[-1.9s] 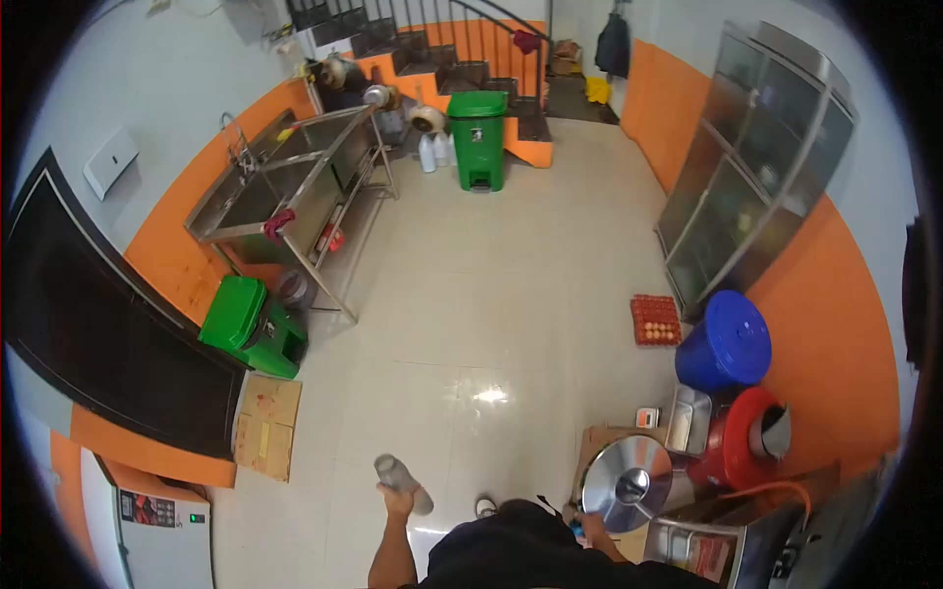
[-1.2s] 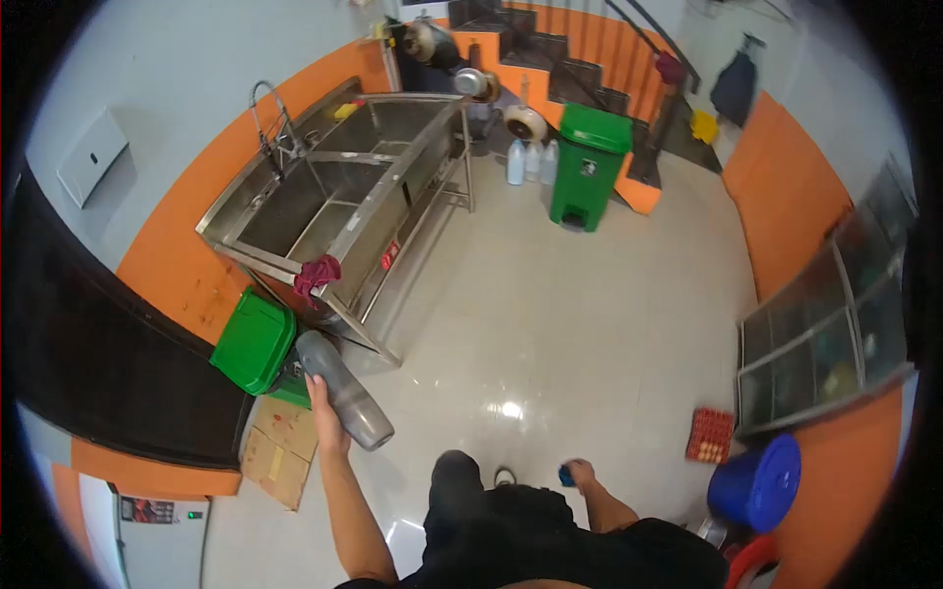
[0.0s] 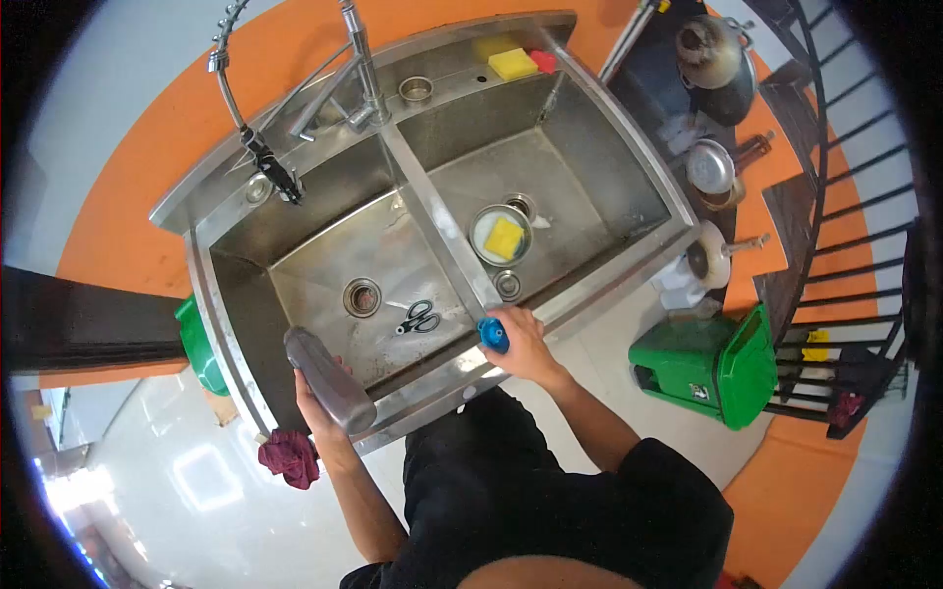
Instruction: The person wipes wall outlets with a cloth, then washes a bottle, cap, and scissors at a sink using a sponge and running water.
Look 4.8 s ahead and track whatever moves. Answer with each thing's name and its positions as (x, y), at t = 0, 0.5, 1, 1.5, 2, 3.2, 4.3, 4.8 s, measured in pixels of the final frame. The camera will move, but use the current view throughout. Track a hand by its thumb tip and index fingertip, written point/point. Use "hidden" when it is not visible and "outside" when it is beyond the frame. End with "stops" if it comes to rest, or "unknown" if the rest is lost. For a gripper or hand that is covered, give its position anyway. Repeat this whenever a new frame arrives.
translucent gray bottle: (329, 380) (336, 332) (348, 261) (347, 212) (352, 191) (345, 186) (324, 292) (345, 327)
soapy yellow sponge: (504, 237) (504, 237) (504, 237) (504, 237) (500, 238) (502, 217) (322, 313) (302, 267)
left hand: (298, 370)/(322, 354) (321, 320)/(307, 311) (361, 264)/(335, 260) (362, 215)/(330, 208) (362, 194)/(340, 189) (359, 191)/(331, 189) (323, 312)/(338, 294) (336, 326)/(347, 311)
right hand: (487, 350)/(492, 313) (373, 214)/(381, 169) (340, 155)/(340, 121) (439, 164)/(442, 160) (488, 252)/(500, 235) (506, 224)/(506, 206) (324, 312)/(314, 284) (300, 277)/(312, 274)

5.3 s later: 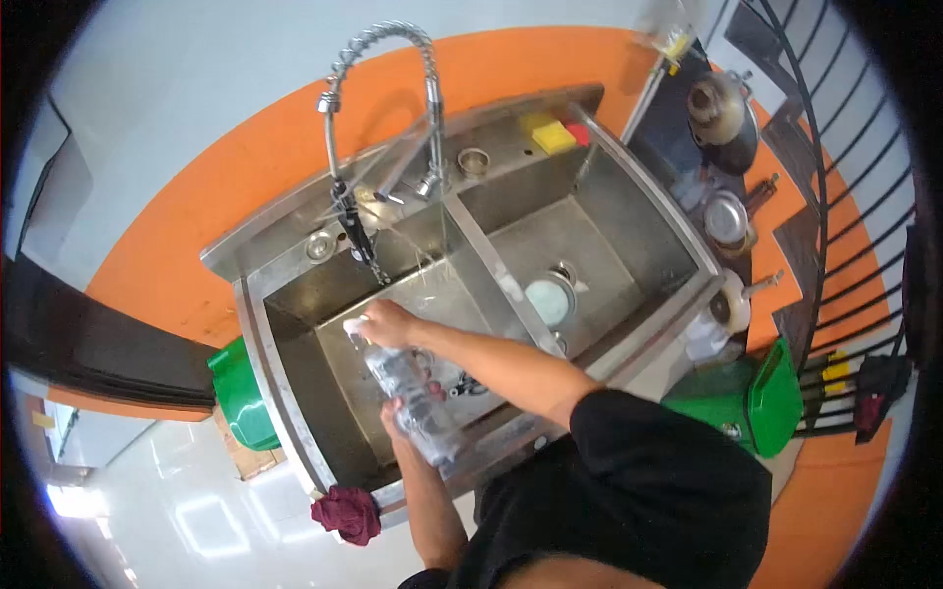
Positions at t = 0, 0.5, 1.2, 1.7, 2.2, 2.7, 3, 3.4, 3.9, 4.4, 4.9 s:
translucent gray bottle: (410, 398) (429, 409) (370, 377) (371, 403) (401, 412) (367, 399) (369, 408) (398, 392) (471, 341) (451, 309) (468, 324)
soapy yellow sponge: (358, 327) (379, 337) (377, 408) (383, 403) (372, 372) (393, 424) (391, 399) (431, 392) (487, 274) (511, 247) (541, 303)
left hand: (415, 390)/(419, 362) (434, 399)/(431, 381) (373, 385)/(381, 365) (353, 397)/(359, 375) (365, 407)/(374, 381) (347, 403)/(364, 376) (347, 409)/(361, 382) (382, 374)/(400, 355) (496, 335)/(465, 307) (468, 319)/(442, 300) (563, 377)/(555, 343)
right hand: (351, 327)/(370, 337) (363, 330)/(376, 338) (389, 417)/(366, 389) (385, 416)/(363, 399) (370, 391)/(356, 365) (389, 420)/(371, 380) (385, 415)/(376, 397) (415, 396)/(403, 378) (470, 274)/(471, 284) (498, 248)/(501, 251) (541, 318)/(542, 295)

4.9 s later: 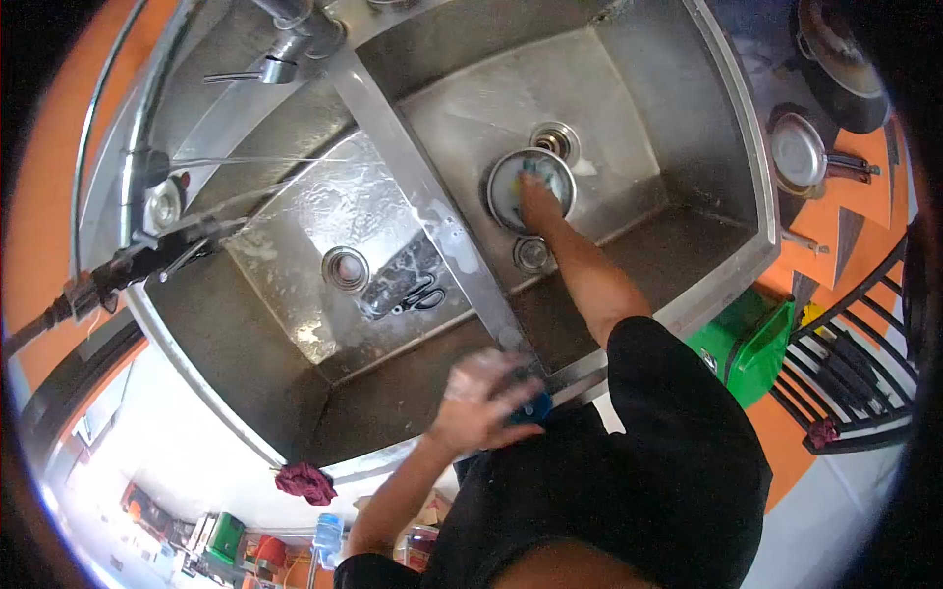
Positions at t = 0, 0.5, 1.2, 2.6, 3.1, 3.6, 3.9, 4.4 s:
blue bottle cap: (532, 405) (275, 171) (235, 192) (265, 172) (268, 162) (356, 275) (321, 310) (299, 359)
soapy yellow sponge: (523, 186) (539, 216) (539, 216) (528, 184) (525, 181) (365, 344) (319, 330) (297, 468)
left hand: (525, 417)/(522, 369) (252, 169)/(265, 154) (201, 199)/(226, 179) (276, 189)/(267, 171) (272, 174)/(262, 166) (326, 284)/(335, 267) (307, 332)/(321, 316) (269, 380)/(284, 358)
right hand: (519, 211)/(526, 174) (402, 150)/(404, 135) (223, 170)/(226, 165) (521, 208)/(529, 176) (520, 189)/(534, 165) (401, 299)/(401, 234) (339, 304)/(352, 274) (326, 399)/(321, 373)

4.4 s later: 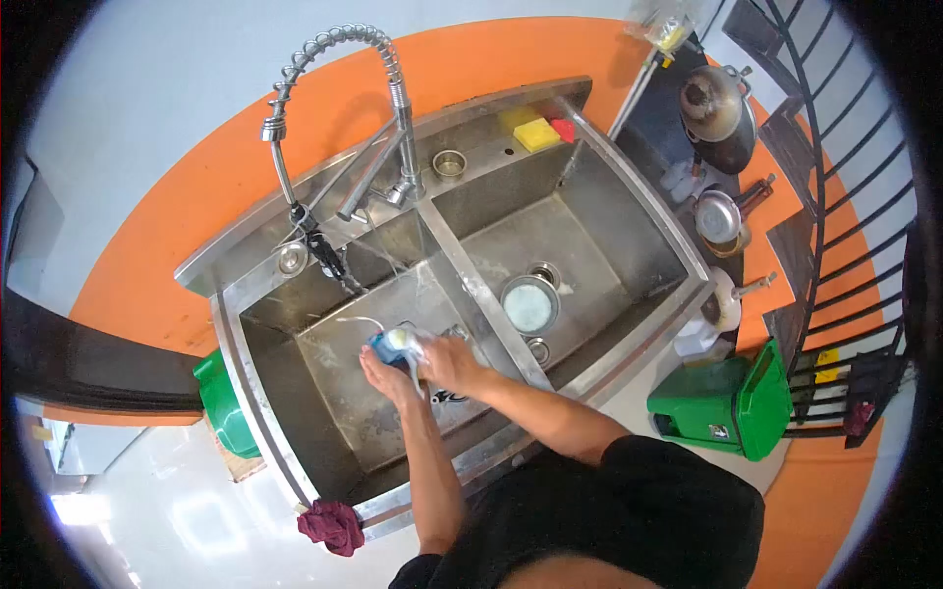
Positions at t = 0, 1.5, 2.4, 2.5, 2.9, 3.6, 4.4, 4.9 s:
blue bottle cap: (389, 348) (407, 389) (379, 376) (394, 376) (385, 393) (391, 396) (395, 414) (412, 413)
soapy yellow sponge: (404, 342) (419, 403) (430, 372) (417, 387) (415, 401) (418, 392) (429, 424) (446, 418)
left hand: (370, 345)/(383, 337) (432, 408)/(395, 345) (387, 363)/(368, 351) (389, 364)/(391, 355) (388, 381)/(380, 374) (391, 381)/(391, 379) (391, 402)/(396, 392) (424, 412)/(420, 404)
right hand: (412, 353)/(413, 336) (425, 398)/(413, 387) (431, 368)/(428, 357) (424, 377)/(425, 357) (415, 399)/(414, 374) (415, 394)/(408, 371) (423, 403)/(419, 386) (448, 406)/(438, 384)

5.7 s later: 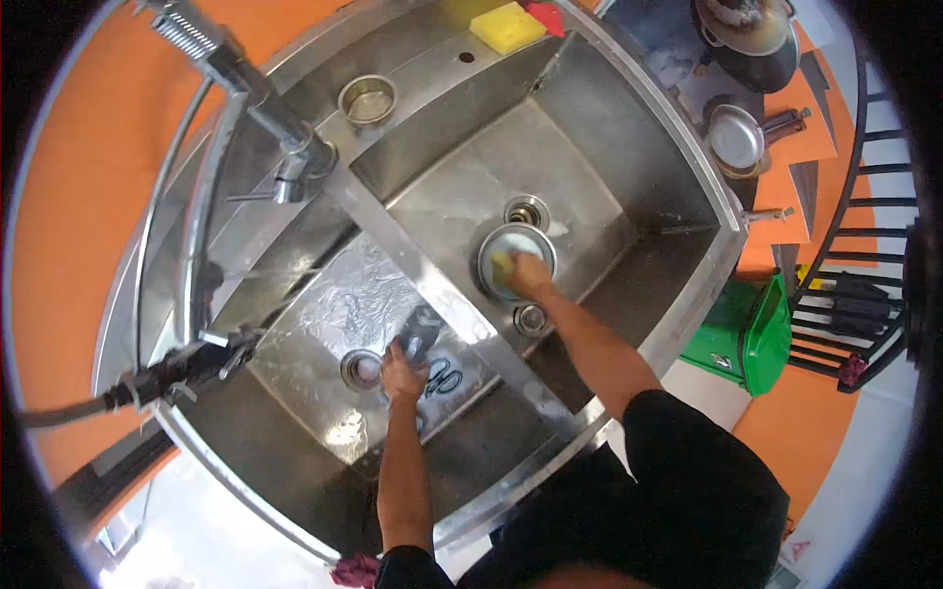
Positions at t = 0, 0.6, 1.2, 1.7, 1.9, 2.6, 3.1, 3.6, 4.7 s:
translucent gray bottle: (415, 342) outside outside outside outside outside outside outside outside
soapy yellow sponge: (507, 265) (412, 459) (445, 505) (455, 538) (447, 528) (411, 513) (396, 504) (405, 531) (406, 512)
left hand: (423, 365)/(396, 340) (403, 459)/(366, 443) (415, 494)/(388, 485) (423, 512)/(396, 512) (421, 522)/(405, 521) (382, 520)/(391, 512) (352, 481)/(345, 455) (341, 488)/(353, 471) (371, 507)/(389, 472)
right hand: (504, 272)/(510, 261) (452, 471)/(441, 459) (471, 512)/(453, 507) (491, 549)/(479, 548) (503, 537)/(491, 527) (441, 503)/(414, 497) (426, 490)/(408, 481) (447, 522)/(432, 507) (458, 560)/(467, 539)

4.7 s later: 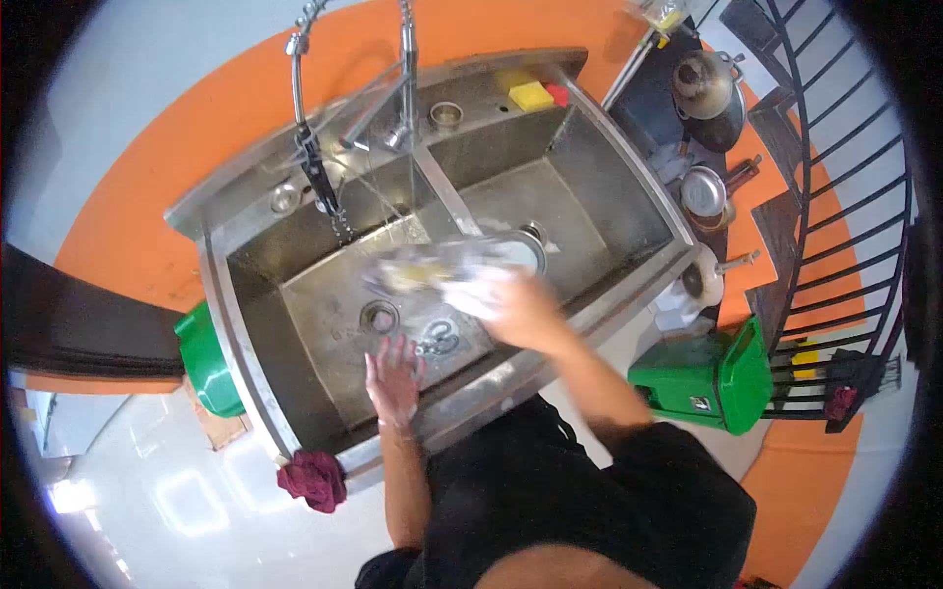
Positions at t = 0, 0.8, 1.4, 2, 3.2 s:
translucent gray bottle: (446, 267) (300, 258) (345, 286) (335, 310) (372, 213)
soapy yellow sponge: (417, 274) (316, 245) (403, 289) (391, 308) (513, 218)
left hand: (366, 351)/(391, 333) (371, 252)/(316, 229) (366, 284)/(318, 257) (313, 301)/(319, 289) (395, 212)/(357, 199)
right hand: (443, 303)/(453, 299) (430, 306)/(425, 303) (415, 329)/(398, 304) (445, 349)/(425, 331) (348, 192)/(350, 185)

